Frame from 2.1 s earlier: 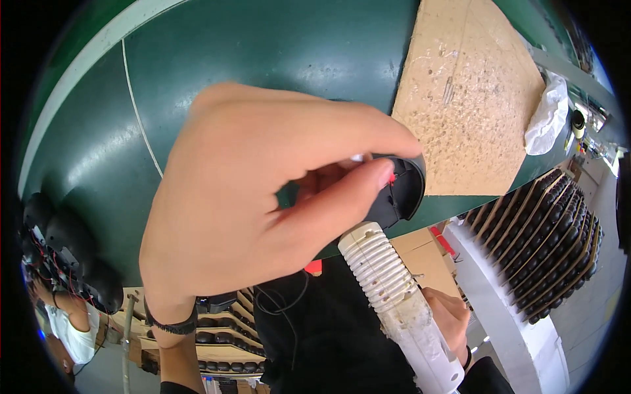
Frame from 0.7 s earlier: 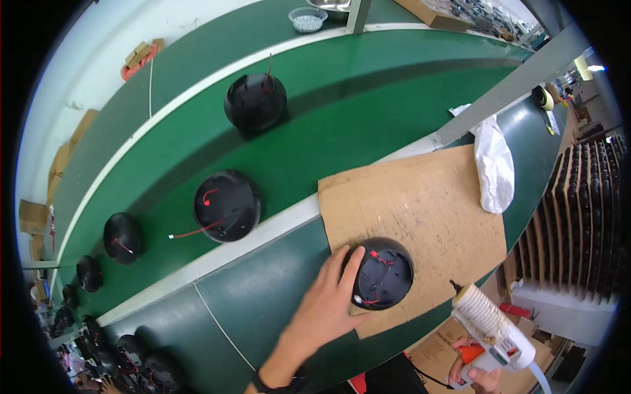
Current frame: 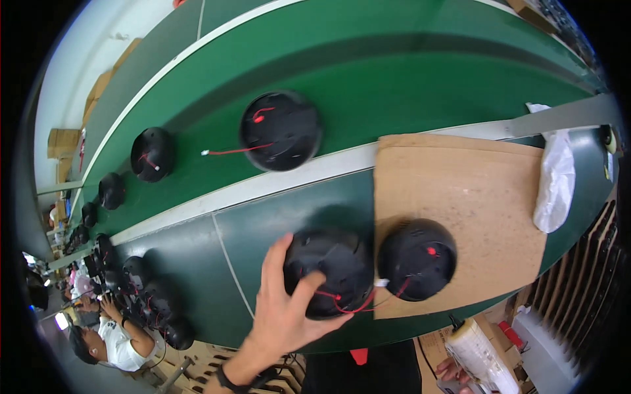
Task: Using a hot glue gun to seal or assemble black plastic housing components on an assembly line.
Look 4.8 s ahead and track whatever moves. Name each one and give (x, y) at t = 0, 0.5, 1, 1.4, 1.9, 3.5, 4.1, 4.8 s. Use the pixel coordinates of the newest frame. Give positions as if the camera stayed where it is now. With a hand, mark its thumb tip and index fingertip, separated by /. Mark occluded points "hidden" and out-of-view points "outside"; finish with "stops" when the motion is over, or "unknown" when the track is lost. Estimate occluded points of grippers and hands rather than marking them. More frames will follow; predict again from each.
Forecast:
white hot glue gun: (483, 361) (425, 393) (348, 376) (343, 372) (348, 373) (367, 390) (436, 380) (353, 382)
round black housing with red wires: (328, 273) (299, 306) (278, 307) (279, 308) (287, 306) (326, 285) stops
round black housing with red wires: (281, 131) (281, 131) (281, 131) (281, 131) (281, 131) (281, 131) (281, 131) (254, 295)
left hand: (339, 311)/(319, 276) (288, 329)/(291, 323) (299, 294)/(297, 292) (290, 300)/(287, 296) (273, 316)/(273, 309) (285, 339)/(285, 285) (322, 204)/(305, 128) (271, 335)/(227, 275)
right hand: (449, 362)/(452, 340) outside/(392, 388) (346, 389)/(346, 372) (345, 380)/(347, 368) (349, 384)/(352, 372) outside/(375, 393) (400, 371)/(410, 352) (341, 388)/(344, 373)

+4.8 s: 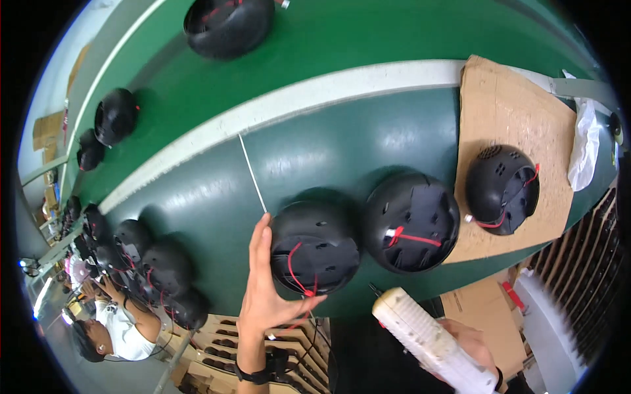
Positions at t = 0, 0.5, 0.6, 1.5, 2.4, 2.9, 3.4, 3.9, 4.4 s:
white hot glue gun: (434, 345) (404, 343) (381, 338) (371, 330) (401, 358) (400, 353) (405, 350) (452, 341) (470, 335)
round black housing with red wires: (314, 247) (309, 259) (303, 262) (307, 257) (306, 257) (305, 258) (309, 259) (298, 244) (324, 178)
left hand: (319, 300)/(261, 223) (288, 277)/(298, 265) (288, 258)/(290, 248) (290, 249)/(289, 239) (290, 291)/(287, 279) (278, 294)/(271, 272) (285, 327)/(274, 283) (312, 289)/(252, 235) (281, 92)/(251, 22)
right hand: (418, 355)/(424, 336) (401, 361)/(405, 336) (388, 356)/(390, 333) (379, 344)/(384, 328) (400, 374)/(405, 356) (400, 368)/(414, 362) (403, 373)/(406, 350) (427, 369)/(438, 329) (457, 317)/(457, 286)

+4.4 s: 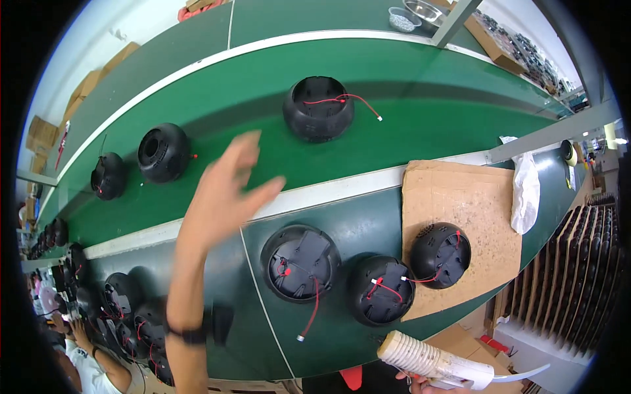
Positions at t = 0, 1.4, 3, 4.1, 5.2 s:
white hot glue gun: (436, 364) (434, 389) (353, 389) outside (355, 393)
round black housing with red wires: (318, 108) (306, 335) (296, 332) (296, 349) (281, 347)
left hand: (269, 200)/(250, 144) (293, 368)/(282, 362) (261, 365)/(256, 356) (257, 379)/(252, 370) (264, 375)/(262, 364)
right hand: (419, 352)/(414, 331) outside/(399, 392) (360, 393)/(363, 385) outside/(367, 389) outside/(369, 389)

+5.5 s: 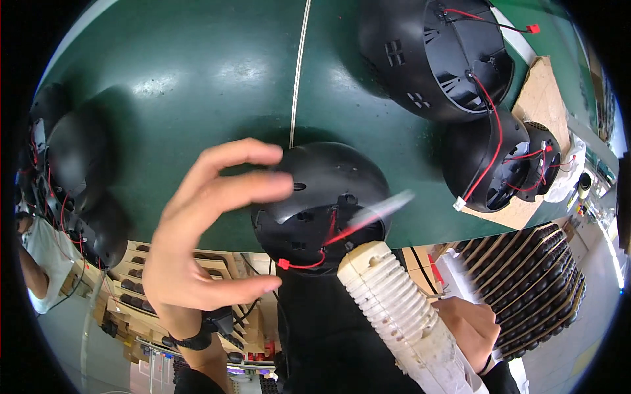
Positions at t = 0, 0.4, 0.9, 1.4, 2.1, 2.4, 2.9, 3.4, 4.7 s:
white hot glue gun: (409, 323) (443, 334) (493, 310) (532, 300) (508, 299) (482, 322) (372, 338) (344, 321) (286, 315)
round black housing with red wires: (321, 207) (322, 221) (376, 221) (420, 201) (438, 202) stops
left hand: (280, 284)/(279, 196) (300, 273)/(286, 172) (343, 256)/(343, 158) (389, 231)/(388, 138) unknown
right hand: (414, 336)/(425, 322) (440, 362)/(448, 338) (467, 343)/(487, 312) (495, 334)/(523, 296) (482, 320)/(496, 300) (445, 346)/(462, 329) (365, 366)/(365, 344) (345, 350)/(344, 320) (320, 343)/(303, 316)

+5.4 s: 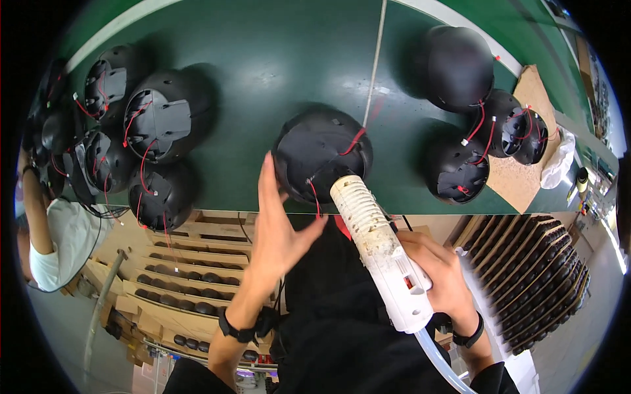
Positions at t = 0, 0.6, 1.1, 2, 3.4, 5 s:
white hot glue gun: (383, 254) (368, 248) (370, 250) (383, 260) (518, 171) (539, 163)
round black housing with red wires: (456, 167) (456, 167) (456, 167) (456, 167) (456, 167) (495, 151)
round black housing with red wires: (322, 157) (339, 168) (338, 165) (344, 167) (419, 125) (450, 131)
left hand: (323, 219)/(277, 156) (372, 134)/(363, 127) (324, 152)/(320, 144) (227, 265)/(229, 228) (376, 157)/(354, 69) (466, 165)/(456, 112)
right hand: (392, 285)/(395, 248) (393, 276)/(388, 245) (395, 277)/(394, 248) (405, 289)/(400, 252) (507, 183)/(518, 174) (500, 140)/(540, 124)

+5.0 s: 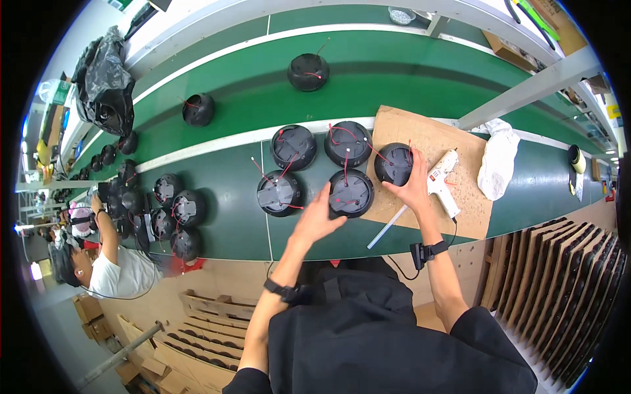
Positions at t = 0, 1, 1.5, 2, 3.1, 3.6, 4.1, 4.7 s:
white hot glue gun: (442, 180) (447, 180) (454, 194) (304, 230) (273, 266) (272, 269) (278, 269) (284, 270)
round black housing with red wires: (308, 72) (330, 68) (232, 188) (276, 233) (271, 231) (265, 229) (272, 233) (266, 229)
left hand: (342, 213)/(319, 183) (333, 90)/(313, 54) (248, 209)/(213, 186) (271, 266)/(250, 246) (251, 233)/(253, 233) (255, 221)/(257, 218) (284, 224)/(284, 221) (262, 235)/(263, 229)
right hand: (388, 184)/(416, 147) (447, 207)/(460, 185) (443, 215)/(447, 208) (321, 264)/(315, 246) (287, 283)/(298, 278) (286, 289)/(295, 281) (290, 290)/(299, 282) (294, 293)/(305, 284)

